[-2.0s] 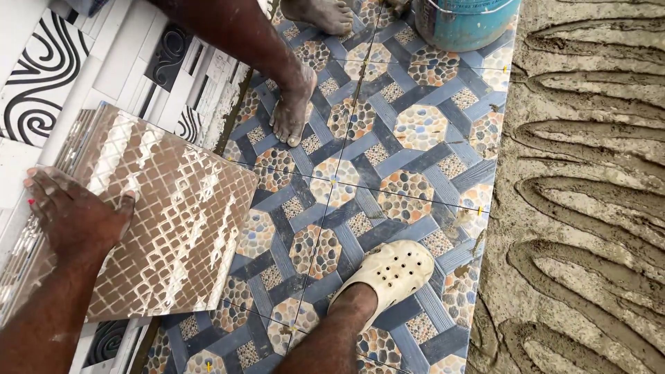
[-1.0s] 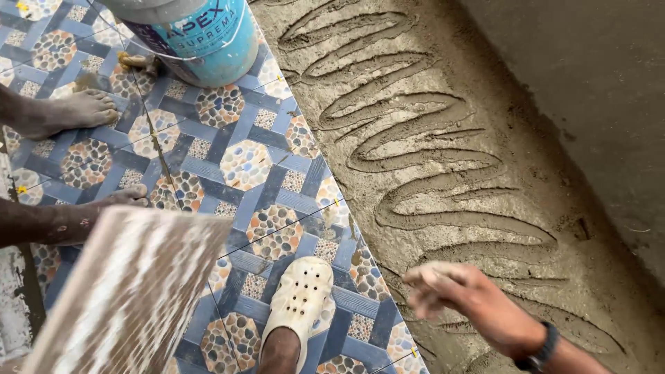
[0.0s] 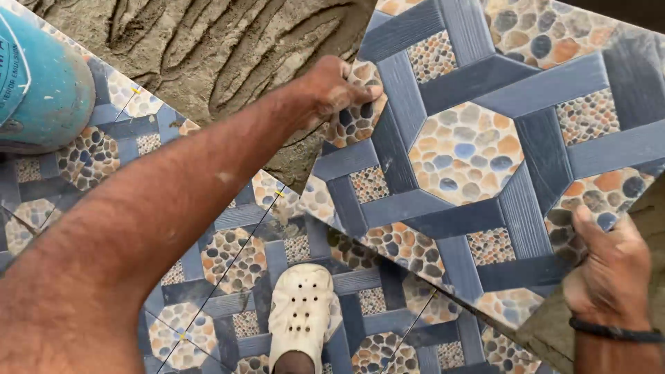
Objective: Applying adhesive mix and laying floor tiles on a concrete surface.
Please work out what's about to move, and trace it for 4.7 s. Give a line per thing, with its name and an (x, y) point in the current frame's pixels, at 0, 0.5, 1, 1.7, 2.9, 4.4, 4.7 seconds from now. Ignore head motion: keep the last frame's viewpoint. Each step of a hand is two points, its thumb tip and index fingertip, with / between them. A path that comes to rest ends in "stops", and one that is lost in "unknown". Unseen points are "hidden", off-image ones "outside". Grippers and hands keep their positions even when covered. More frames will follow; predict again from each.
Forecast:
blue pebble-pattern floor tile: (465, 154) (458, 160) (463, 163) (455, 154) (461, 150) (460, 138) (461, 141)
small yellow tile spacer: hidden hidden hidden (478, 308) (478, 308) (488, 298) (487, 297)
left hand: (376, 92)/(367, 99) (392, 95)/(375, 104) (392, 110)/(364, 97) (323, 195)/(380, 135) (332, 188)/(388, 129) (479, 288)/(535, 278) (481, 290)/(534, 277)
right hand: (578, 209)/(578, 192) (538, 203)/(550, 210) (542, 198)/(553, 214) (542, 197)/(563, 228) (550, 205)/(570, 237) (507, 306)/(508, 308) (498, 305)/(502, 311)

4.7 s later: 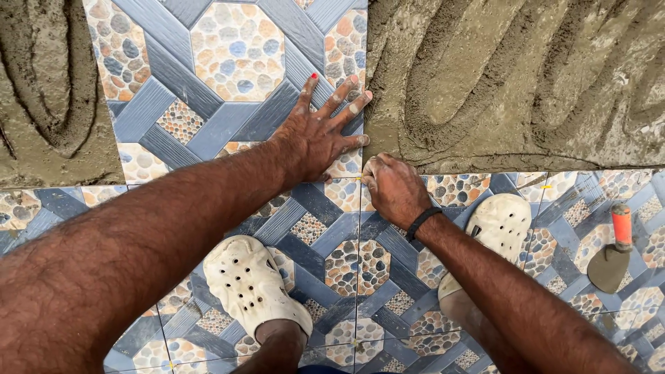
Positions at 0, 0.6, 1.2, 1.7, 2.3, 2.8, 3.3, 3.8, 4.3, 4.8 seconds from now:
blue pebble-pattern floor tile: (238, 52) (223, 72) stops
left hand: (332, 183)/(366, 139) (146, 129)/(132, 108) (118, 219)/(118, 209) (99, 212)/(98, 200) (109, 210)/(101, 208) (106, 216)/(103, 211) (101, 215)/(105, 211) outside outside unknown
right hand: (365, 179)/(373, 180) (366, 187)/(369, 185) (316, 183)/(324, 174) (290, 197)/(300, 188) (283, 201)/(291, 193) (269, 203)/(276, 195) unknown

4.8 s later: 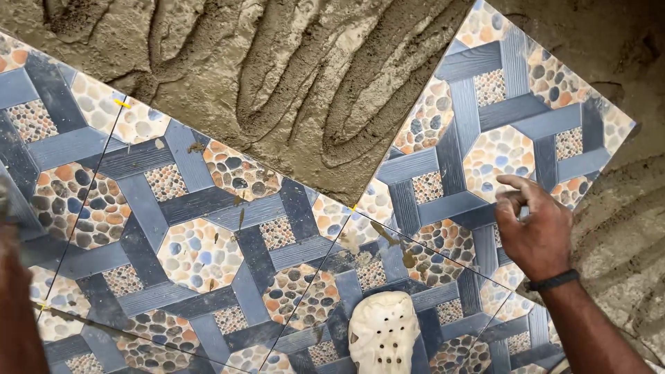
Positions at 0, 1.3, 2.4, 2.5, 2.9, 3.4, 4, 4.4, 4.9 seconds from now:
small mallet with yellowish handle: hidden (591, 214) (574, 203) (575, 211) (589, 240) (551, 265) (488, 232) (472, 233) (635, 201)
right hand: (501, 202)/(507, 177) (555, 195)/(553, 181) (519, 191)/(520, 183) (526, 198)/(525, 189) (547, 225)/(546, 209) (510, 252)/(508, 246) (443, 220)/(445, 203) (432, 220)/(432, 205) (590, 171)/(599, 166)

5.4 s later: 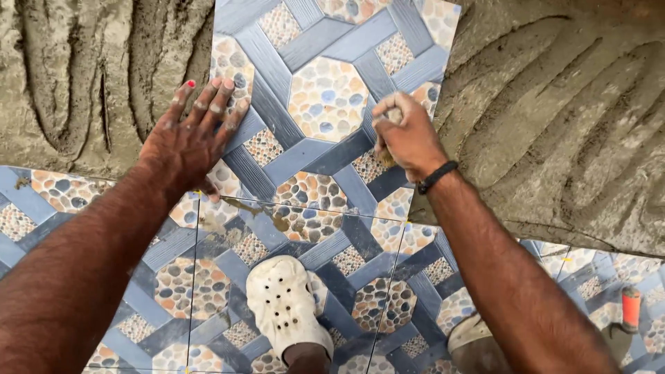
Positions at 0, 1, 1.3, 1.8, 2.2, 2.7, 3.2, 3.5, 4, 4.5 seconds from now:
small mallet with yellowish handle: (390, 132) (270, 13) (293, 43) (354, 57) (349, 64) (291, 76) (199, 124) (193, 128) (271, 87) (294, 121)
left hand: (212, 199)/(240, 103) (206, 205)/(234, 104) (204, 207)/(233, 106) (236, 194)/(230, 109) (373, 277)/(379, 218) (281, 225)/(237, 183) (266, 227)/(223, 193) (264, 222)/(223, 189) (262, 217)/(225, 187) (251, 212)/(213, 184)
right hand: (373, 127)/(372, 117) outside (282, 29)/outside (351, 47)/(358, 15) (337, 61)/(348, 15) (276, 61)/(273, 53) (188, 133)/(186, 128) (191, 140)/(185, 136) (265, 74)/(261, 68) (290, 108)/(287, 101)

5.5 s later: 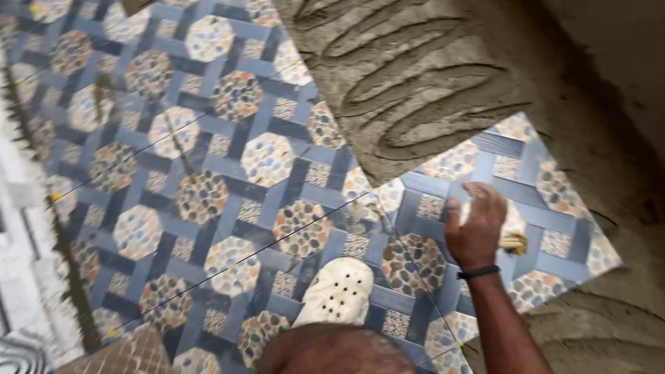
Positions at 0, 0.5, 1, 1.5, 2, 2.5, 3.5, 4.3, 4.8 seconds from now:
small mallet with yellowish handle: (503, 237) (656, 319) stops
right hand: (456, 202)/(469, 186) (434, 258)/(425, 258) outside outside outside outside outside outside outside

